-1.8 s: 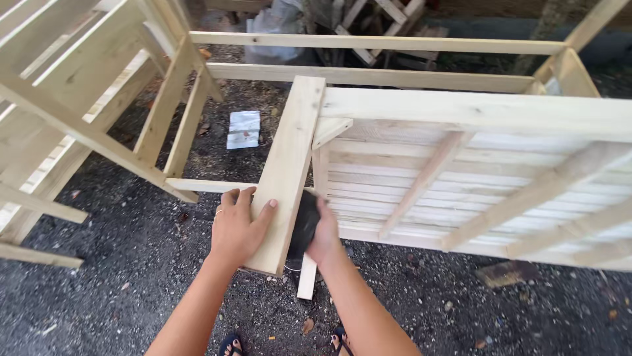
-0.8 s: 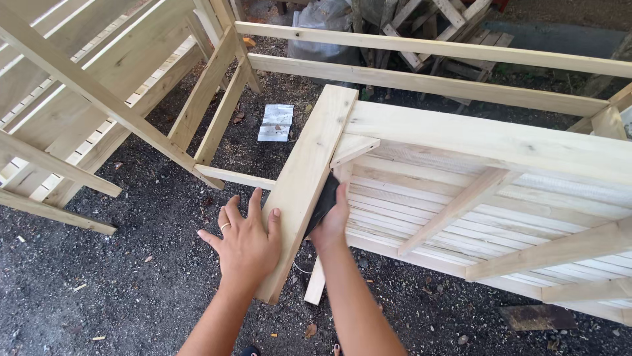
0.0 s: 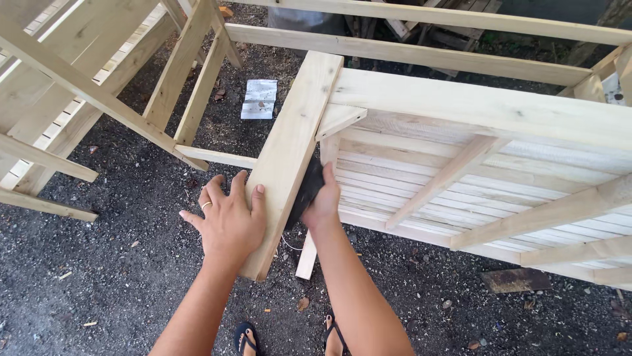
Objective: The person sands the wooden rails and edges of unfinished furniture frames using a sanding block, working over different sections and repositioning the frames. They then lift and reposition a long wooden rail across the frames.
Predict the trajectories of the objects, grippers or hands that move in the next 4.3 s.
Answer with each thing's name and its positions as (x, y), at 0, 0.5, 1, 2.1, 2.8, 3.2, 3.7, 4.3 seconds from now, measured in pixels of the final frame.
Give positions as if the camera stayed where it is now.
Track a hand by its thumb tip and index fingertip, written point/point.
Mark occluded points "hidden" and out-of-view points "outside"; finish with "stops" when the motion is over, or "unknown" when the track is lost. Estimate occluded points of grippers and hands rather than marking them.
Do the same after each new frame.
black sandpaper sheet: (308, 190) (313, 184) (308, 189) (254, 308) (305, 187) (295, 222) (255, 300) (307, 314)
left hand: (258, 189)/(239, 174) (260, 196)/(240, 177) (259, 199)/(246, 183) (252, 199)/(235, 179) (250, 200)/(231, 179) (248, 203)/(228, 183) (253, 201)/(238, 183) (239, 228)/(257, 230)
right hand: (330, 162)/(298, 158) (334, 161)/(302, 154) (323, 167)/(292, 161) (282, 247)/(258, 237) (321, 166)/(293, 162) (313, 191)/(286, 186) (290, 248)/(263, 240) (355, 325)/(342, 289)

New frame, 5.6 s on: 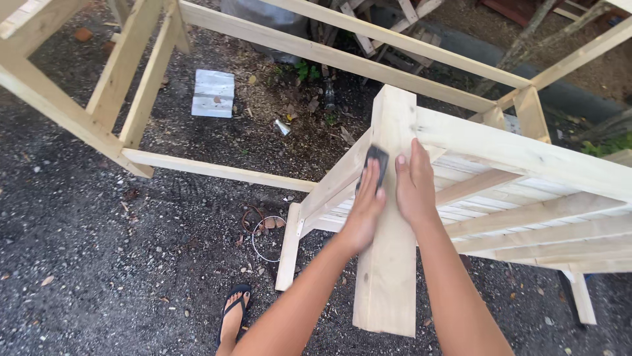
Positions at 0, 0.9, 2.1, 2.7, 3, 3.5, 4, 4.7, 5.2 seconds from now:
black sandpaper sheet: (375, 166) (375, 123) (390, 126) (389, 180) (390, 142) (387, 172) (382, 218) (384, 182) (387, 195)
left hand: (381, 189)/(374, 162) (377, 133)/(371, 119) (385, 149)/(380, 132) (389, 204)/(385, 179) (393, 151)/(389, 135) (389, 193)/(384, 169) (381, 241)/(375, 212) (384, 204)/(379, 182) (386, 216)/(379, 191)
right hand: (402, 157)/(415, 139) (407, 152)/(417, 135) (418, 159)/(427, 140) (427, 159)/(430, 145) (425, 158)/(429, 143) stops

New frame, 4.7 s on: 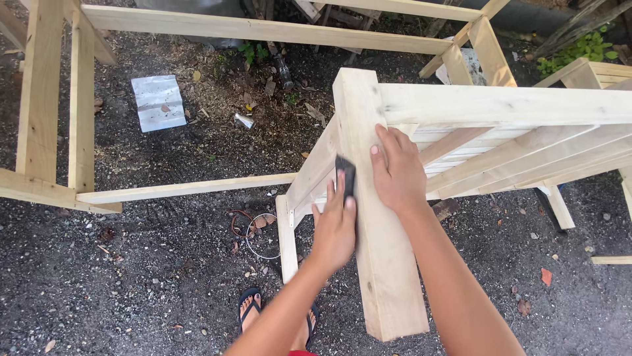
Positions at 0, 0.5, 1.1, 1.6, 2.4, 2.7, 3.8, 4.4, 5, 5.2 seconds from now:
black sandpaper sheet: (346, 178) (351, 192) (355, 221) (351, 179) (353, 150) (347, 125) (418, 83) (461, 245) (419, 202) (439, 312)
left hand: (350, 203)/(341, 178) (354, 217)/(343, 189) (360, 250)/(353, 219) (358, 206)/(346, 178) (356, 178)/(348, 148) (368, 155)/(366, 128) (416, 103)/(411, 117) (364, 202)/(364, 203) (366, 201)/(405, 207) (365, 202)/(406, 213)
right hand: (375, 151)/(378, 129) (378, 147)/(381, 125) (379, 148)/(382, 126) (379, 146)/(381, 123) (384, 146)/(382, 125) (394, 152)/(390, 129) (455, 132)/(467, 105) (475, 303)/(468, 248) (390, 218)/(382, 186) (412, 328)/(399, 291)

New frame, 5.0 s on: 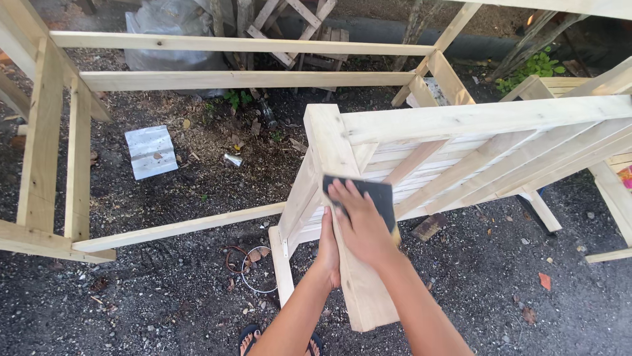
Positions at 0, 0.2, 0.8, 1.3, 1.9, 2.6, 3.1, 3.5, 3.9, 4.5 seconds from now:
black sandpaper sheet: (363, 203) (391, 293) (389, 306) (407, 312) (404, 297) (379, 219) (375, 202) (419, 291) (378, 182) (394, 219)
left hand: (326, 209)/(362, 213) (325, 211)/(365, 218) (327, 215)/(364, 219) (330, 212)/(369, 219) (331, 213)/(369, 217) (336, 216)/(364, 219) (337, 214)/(369, 216) (328, 193)/(338, 199) (339, 173)/(337, 178) (332, 174)/(343, 175)
right hand: (342, 219)/(334, 193) (371, 311)/(358, 280) (367, 322)/(354, 291) (378, 331)/(371, 293) (380, 320)/(374, 284) (355, 234)/(353, 210) (346, 214)/(350, 185) (398, 312)/(391, 273) (356, 188)/(356, 166) (377, 233)/(372, 208)

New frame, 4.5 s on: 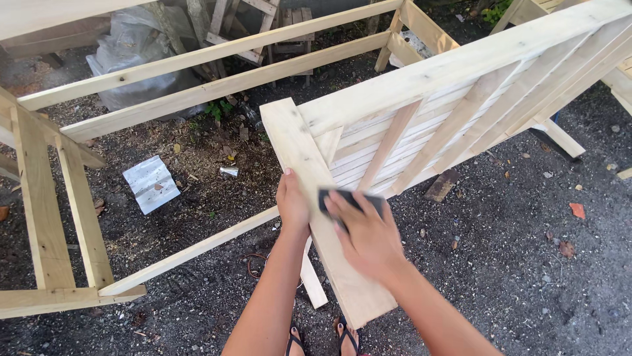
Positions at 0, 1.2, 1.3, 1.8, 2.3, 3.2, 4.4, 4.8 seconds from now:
black sandpaper sheet: (353, 206) (393, 284) (363, 226) (401, 289) (371, 226) (401, 276) (400, 295) (336, 186)
left hand: (287, 172)/(302, 169) (290, 174)/(283, 164) (290, 174)/(283, 164) (290, 173)/(284, 163) (290, 170)/(284, 159) (293, 175)/(287, 163) (296, 171)/(285, 163) (280, 182)/(283, 178)
right hand: (337, 225)/(328, 200) (378, 316)/(361, 282) (352, 255)/(337, 220) (394, 319)/(376, 284) (363, 255)/(353, 226) (383, 287)/(372, 256) (378, 319)/(366, 282) (308, 203)/(303, 178)

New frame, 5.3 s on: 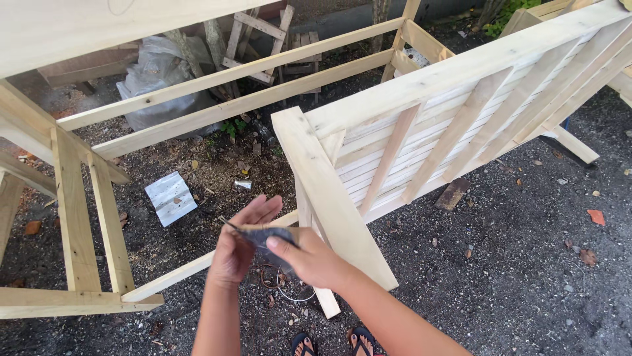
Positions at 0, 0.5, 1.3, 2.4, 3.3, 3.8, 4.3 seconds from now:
black sandpaper sheet: (267, 242) (316, 203) (301, 119) (432, 69) (404, 64) (403, 60) (405, 25)
left hand: (228, 239)/(263, 201) (342, 221)/(331, 187) (326, 128)/(314, 106) (457, 71)/(445, 56) (424, 62)/(409, 57) (425, 60)/(410, 54) (382, 34)/(376, 37)
right hand: (268, 243)/(254, 230) (362, 153)/(352, 149) (365, 152)/(354, 143) (499, 96)/(492, 91) (461, 39)/(454, 34) (445, 37)/(435, 36) (418, 29)/(411, 25)

